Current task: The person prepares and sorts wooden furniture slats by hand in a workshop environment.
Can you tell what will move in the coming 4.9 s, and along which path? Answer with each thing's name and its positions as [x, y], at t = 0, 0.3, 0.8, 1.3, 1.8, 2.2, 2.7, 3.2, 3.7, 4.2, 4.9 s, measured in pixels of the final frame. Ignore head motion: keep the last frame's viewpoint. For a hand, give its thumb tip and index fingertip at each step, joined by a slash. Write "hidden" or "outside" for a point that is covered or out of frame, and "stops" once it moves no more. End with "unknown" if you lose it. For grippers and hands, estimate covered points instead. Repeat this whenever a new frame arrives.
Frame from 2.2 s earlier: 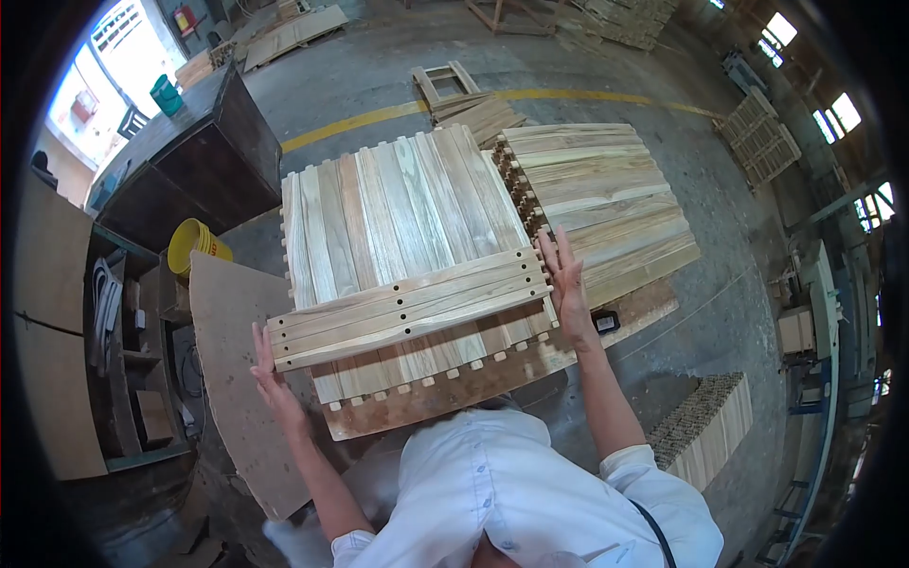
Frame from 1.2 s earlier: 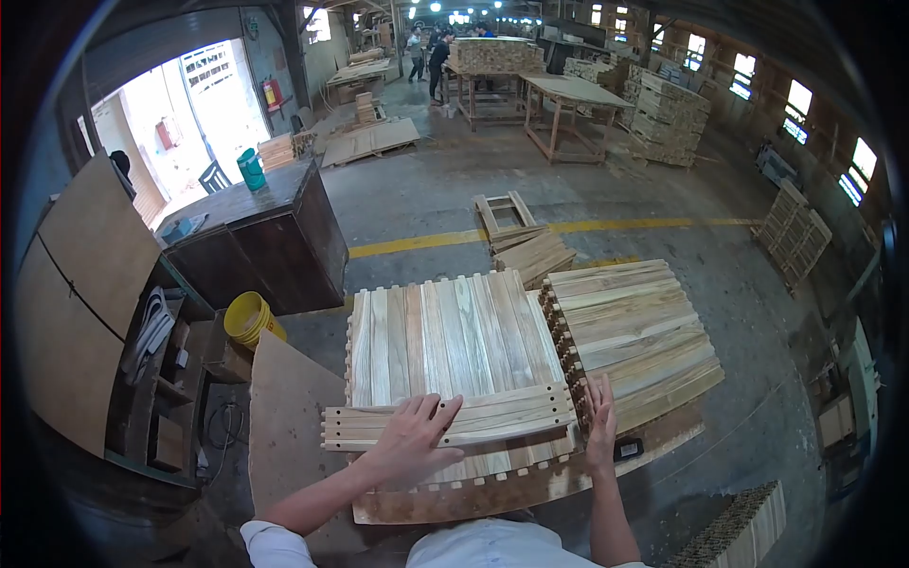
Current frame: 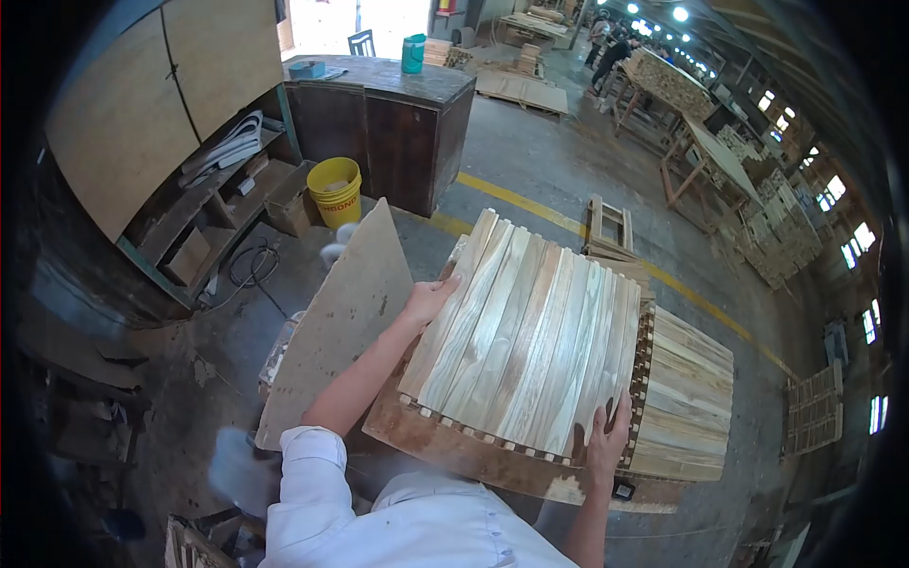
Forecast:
bundle of drilled wooden slats: [454, 302] [460, 302] [458, 303] [458, 305] [465, 308] [464, 307] [462, 308] [465, 309] [473, 311] [507, 319] hidden
left hand: [459, 277]/[457, 292] [461, 277]/[457, 296] [459, 281]/[452, 299] [460, 281]/[452, 297] [455, 296]/[460, 301] [454, 294]/[454, 295] [455, 295]/[455, 295] [456, 301]/[460, 301] [462, 315]/[462, 301] [528, 355]/[519, 318] [438, 566]/[440, 564]
right hand: [601, 407]/[625, 390] [595, 408]/[624, 391] [595, 407]/[623, 390] [591, 409]/[621, 389] outside outside [646, 550]/[655, 532] [519, 414]/[549, 380] [613, 404]/[624, 391] [613, 413]/[624, 398] [492, 554]/[487, 548]

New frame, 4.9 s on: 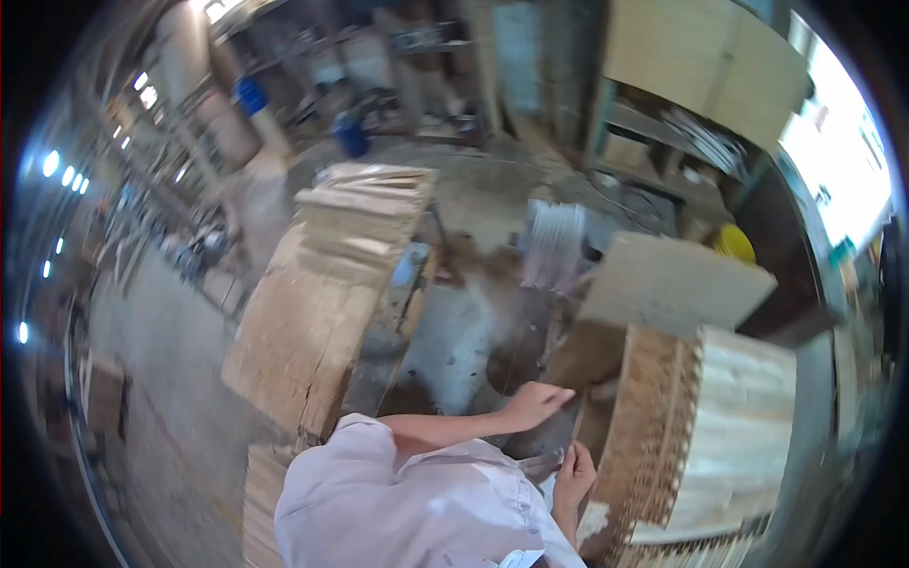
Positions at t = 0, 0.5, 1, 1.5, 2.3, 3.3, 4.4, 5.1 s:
bundle of drilled wooden slats: hidden hidden [342, 238] [316, 241] [307, 297] [323, 315] [320, 316] [318, 308]
left hand: [564, 396]/[552, 402] [311, 369]/[321, 371] [331, 314]/[342, 317] [338, 259]/[340, 265] [342, 310]/[336, 321] [341, 337]/[362, 322] [336, 338]/[358, 322] [340, 331]/[357, 320]
right hand: [569, 449]/[568, 446] [396, 311]/[403, 313] [372, 255]/[378, 242] [362, 216]/[359, 200] [347, 268]/[351, 271] [346, 268]/[345, 255] [368, 287]/[359, 275] [343, 315]/[346, 307]

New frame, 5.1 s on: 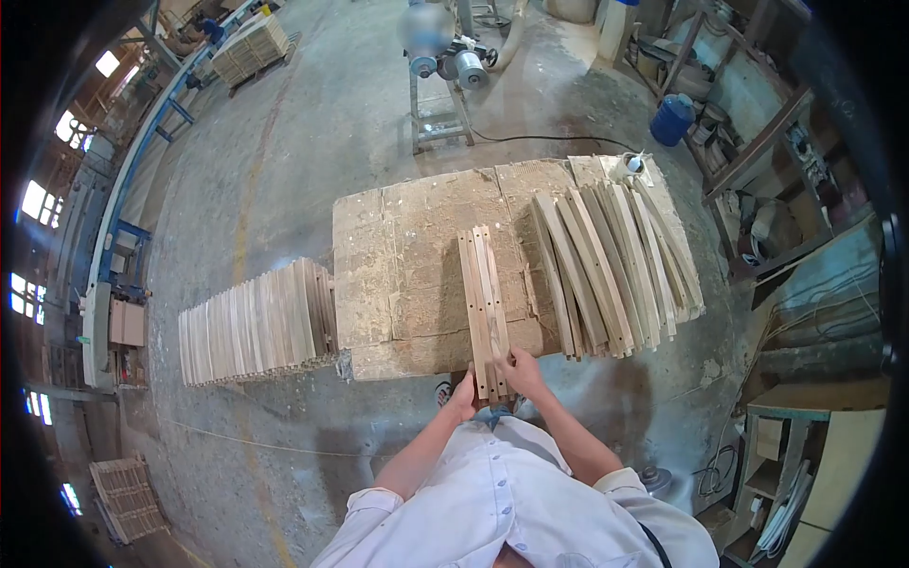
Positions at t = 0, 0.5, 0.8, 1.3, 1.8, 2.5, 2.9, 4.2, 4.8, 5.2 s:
bundle of drilled wooden slats: [484, 312] [480, 320] [557, 418] [648, 535] [622, 559] [606, 556] [626, 550] [645, 535] [606, 542] [618, 540]
left hand: [473, 361]/[497, 369] [455, 370]/[471, 384] [398, 410]/[399, 409] [410, 414]/[407, 418] [470, 483]/[471, 474] [605, 547]/[596, 552] [609, 563]/[629, 538] [649, 545]/[678, 534] [600, 562]/[635, 554] [619, 559]/[652, 547]
right hand: [493, 363]/[504, 349] [469, 360]/[499, 345] [529, 455]/[552, 450] [628, 533]/[631, 551] [591, 555]/outside [564, 567]/outside [573, 559]/[577, 546] [603, 553]/[596, 535] [546, 556]/[546, 540] [562, 556]/[561, 540]

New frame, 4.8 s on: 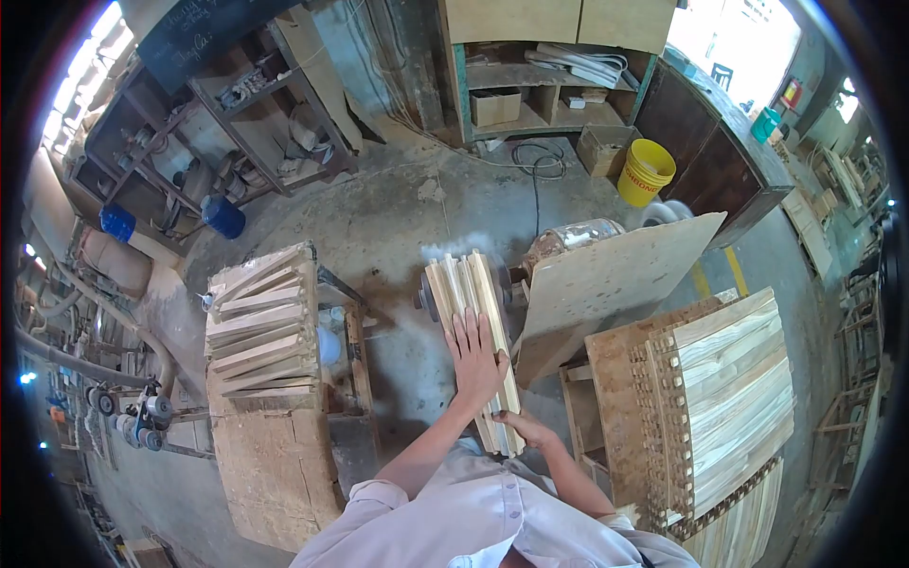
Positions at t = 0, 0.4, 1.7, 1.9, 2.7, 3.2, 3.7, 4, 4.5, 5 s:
bundle of drilled wooden slats: [476, 349] [474, 335] [462, 318] [470, 343] [468, 312] [482, 357] [467, 309] [477, 344] [474, 318] [482, 341]
left hand: [500, 354]/[480, 315] [494, 331]/[471, 294] [494, 295]/[461, 266] [502, 325]/[469, 294] [505, 279]/[473, 246] [520, 334]/[490, 296] [490, 284]/[467, 257] [498, 328]/[479, 298] [508, 294]/[481, 257] [513, 317]/[483, 282]
right hand: [495, 416]/[492, 409] [496, 397]/[493, 392] [482, 368]/[473, 371] [489, 400]/[482, 400] [501, 350]/[466, 361] [512, 413]/[483, 423] [486, 356]/[477, 360] [496, 403]/[487, 402] [502, 369]/[472, 381] [507, 390]/[477, 402]

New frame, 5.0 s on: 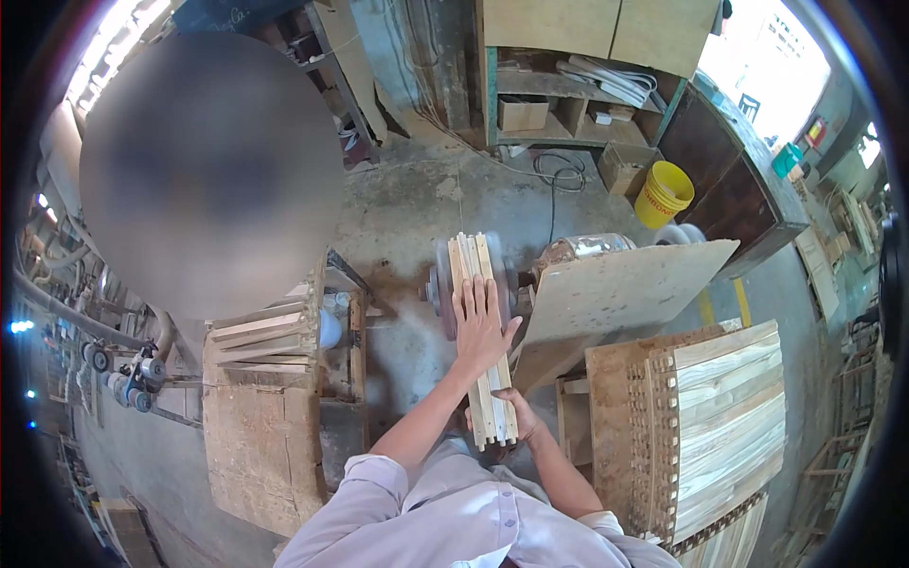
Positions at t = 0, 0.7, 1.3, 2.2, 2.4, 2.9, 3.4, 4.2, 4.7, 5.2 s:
bundle of drilled wooden slats: [483, 339] [521, 373] [648, 376] [480, 339] [473, 320] [472, 315] [468, 298] [477, 339] [482, 324] [479, 333]
left hand: [516, 319]/[490, 281] [527, 354]/[485, 321] [660, 432]/[664, 365] [491, 361]/[512, 359] [474, 347]/[500, 346] [503, 328]/[490, 286] [492, 278]/[474, 245] [501, 331]/[483, 294] [519, 298]/[497, 260] [519, 313]/[488, 272]
right hand: [501, 391]/[470, 400] [537, 460]/[538, 434] [600, 421]/[619, 394] [511, 415]/[473, 407] [485, 384]/[456, 384] [481, 383]/[468, 384] [476, 362]/[469, 363] [490, 412]/[484, 409] [505, 380]/[466, 389] [497, 393]/[469, 404]

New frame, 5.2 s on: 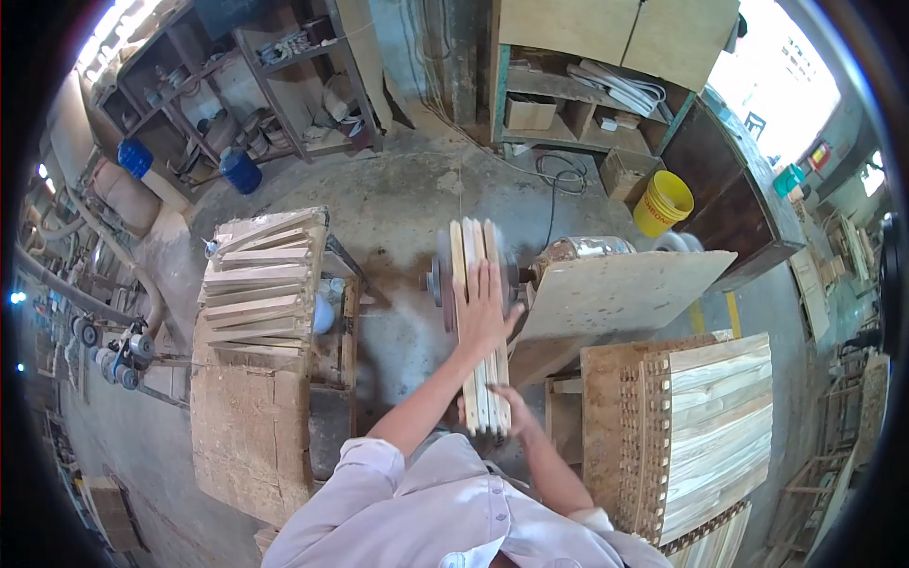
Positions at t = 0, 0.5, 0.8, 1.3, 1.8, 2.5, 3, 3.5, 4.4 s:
bundle of drilled wooden slats: [480, 325] [471, 334] [474, 332] [473, 279] [468, 313] [508, 337] [696, 391] [705, 414] [707, 421]
left hand: [521, 307]/[493, 265] [514, 327]/[482, 285] [518, 328]/[487, 281] [505, 249]/[482, 218] [507, 296]/[480, 258] [478, 330]/[495, 324] [660, 245]/[686, 270] [698, 292]/[700, 297] [700, 296]/[702, 300]
right hand: [495, 386]/[465, 395] [477, 403]/[469, 400] [481, 401]/[465, 401] [486, 325]/[452, 329] [479, 378]/[447, 378] [518, 444]/[528, 431] [659, 488]/[713, 467] [693, 485]/[731, 487] [715, 507]/[724, 510]

